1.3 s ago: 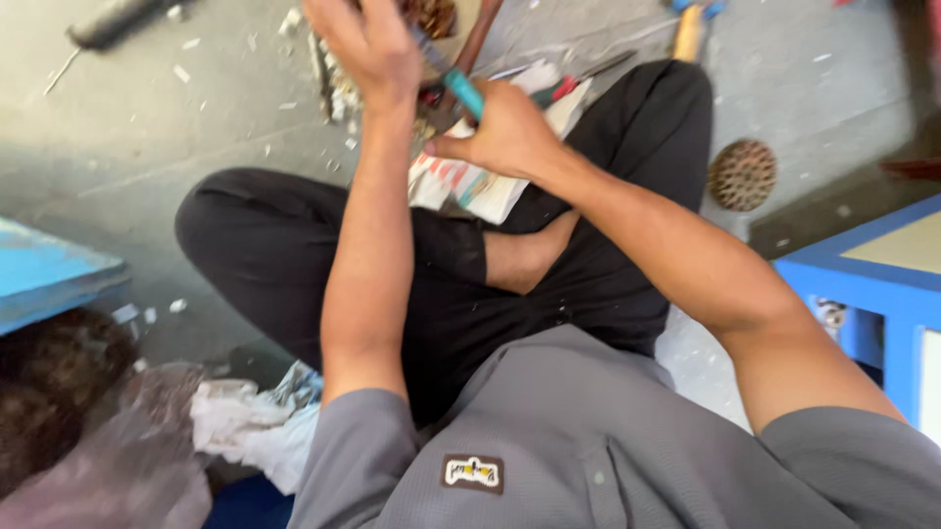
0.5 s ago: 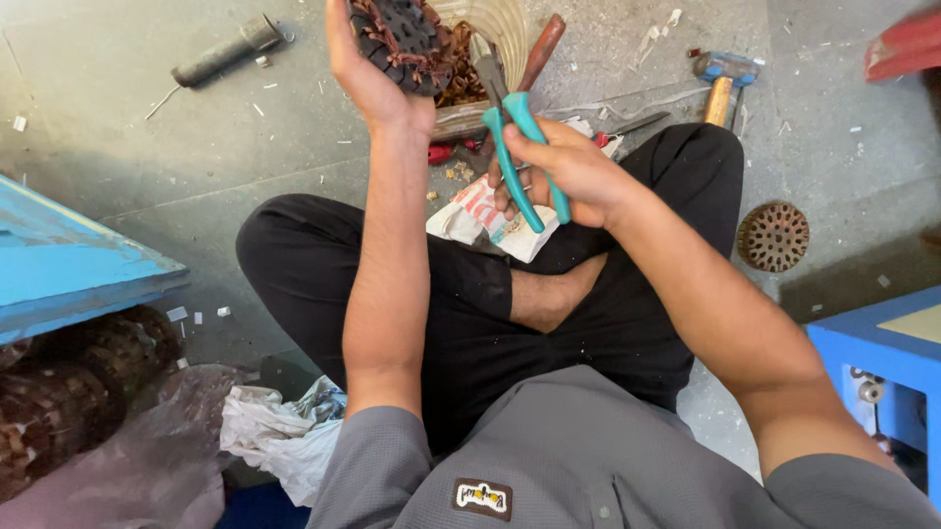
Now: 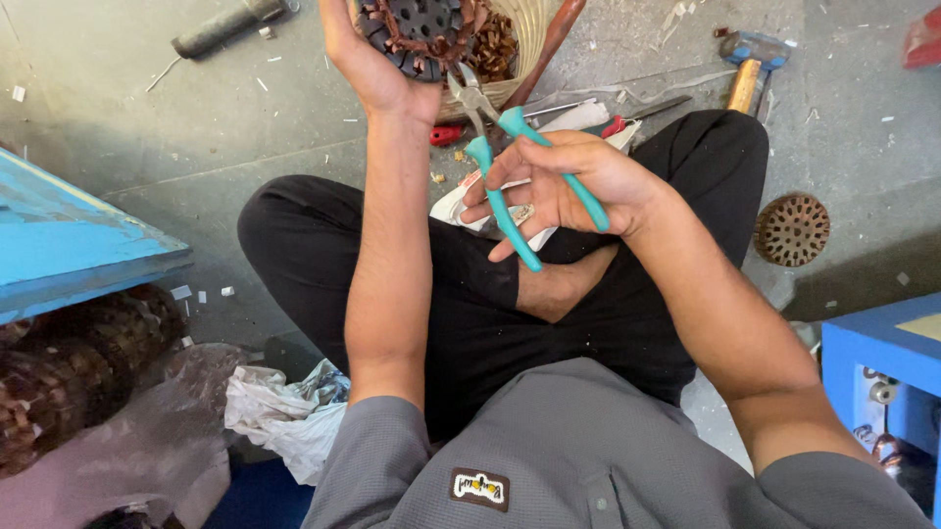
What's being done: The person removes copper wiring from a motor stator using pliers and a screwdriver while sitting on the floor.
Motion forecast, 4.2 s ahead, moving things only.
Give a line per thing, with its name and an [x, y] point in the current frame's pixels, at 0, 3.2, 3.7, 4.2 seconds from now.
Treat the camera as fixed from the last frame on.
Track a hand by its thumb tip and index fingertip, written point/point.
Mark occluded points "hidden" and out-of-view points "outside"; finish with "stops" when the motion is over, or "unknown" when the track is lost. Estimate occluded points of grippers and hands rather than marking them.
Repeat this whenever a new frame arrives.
dark motor stator with copper windings: [418, 26] hidden [424, 45] [429, 37]
teal-handled cutting pliers: [509, 150] [495, 106] [481, 118] [486, 114]
right hand: [526, 134]/[486, 182] [486, 133]/[511, 134] [472, 143]/[486, 125] [472, 135]/[486, 126]

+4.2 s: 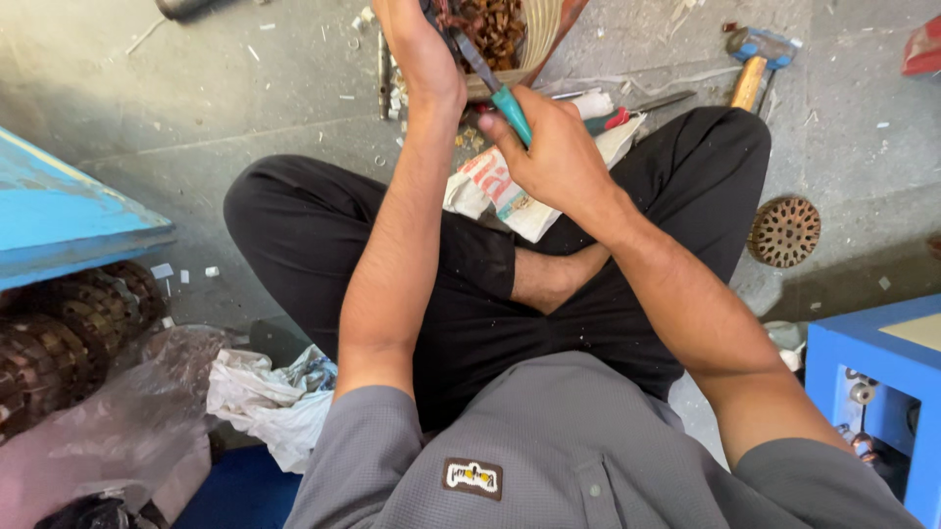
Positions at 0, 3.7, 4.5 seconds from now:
teal-handled cutting pliers: [503, 100] [522, 156] [517, 125]
left hand: outside [347, 6]/outside outside
right hand: [488, 121]/[502, 112] [544, 187]/[503, 178] [530, 142]/[506, 136]

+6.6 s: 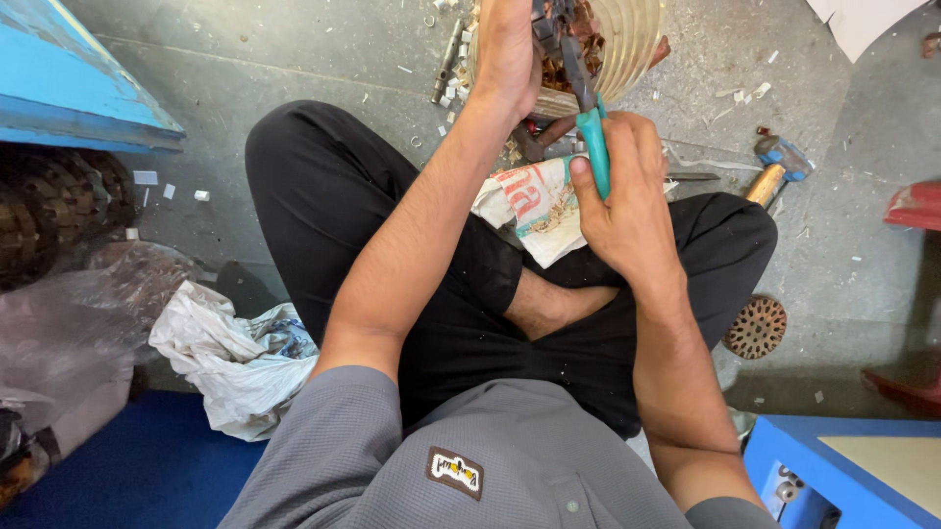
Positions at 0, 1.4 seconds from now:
right hand: [576, 162]/[595, 119] [581, 152]/[604, 168]

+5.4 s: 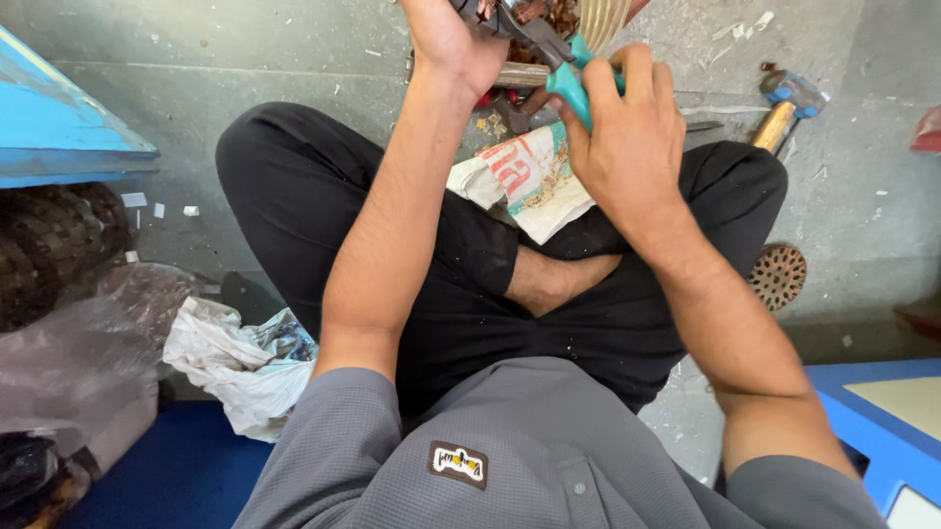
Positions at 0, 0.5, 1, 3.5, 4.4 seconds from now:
dark motor stator with copper windings: hidden [500, 4] outside hidden outside
teal-handled cutting pliers: [568, 73] [571, 78] [552, 84] [580, 90] [613, 84]
right hand: [559, 106]/[589, 88] [549, 109]/[601, 74] [529, 140]/[549, 125] [581, 144]/[594, 100] [602, 124]/[614, 93]

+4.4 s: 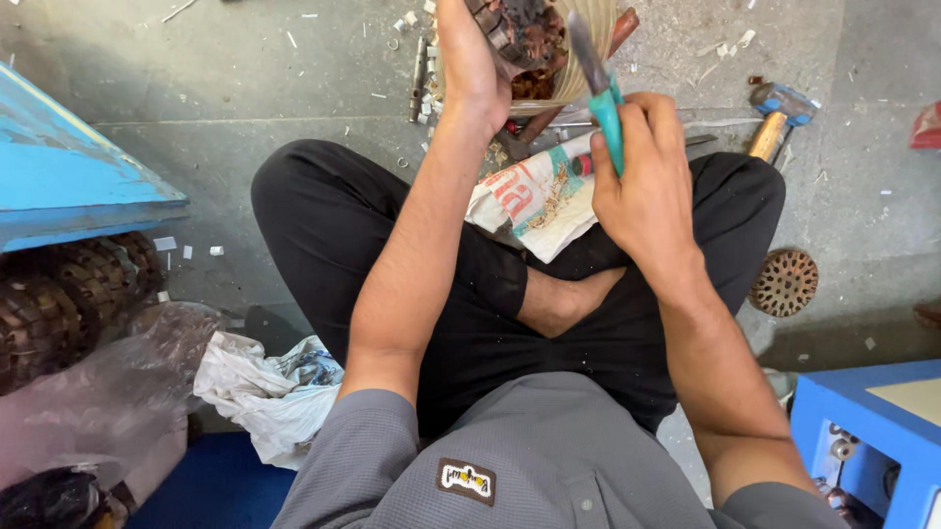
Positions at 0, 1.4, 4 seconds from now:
teal-handled cutting pliers: [603, 103] [570, 129] [582, 103]
right hand: [596, 140]/[605, 111] [564, 169]/[579, 139] [576, 150]/[586, 108]

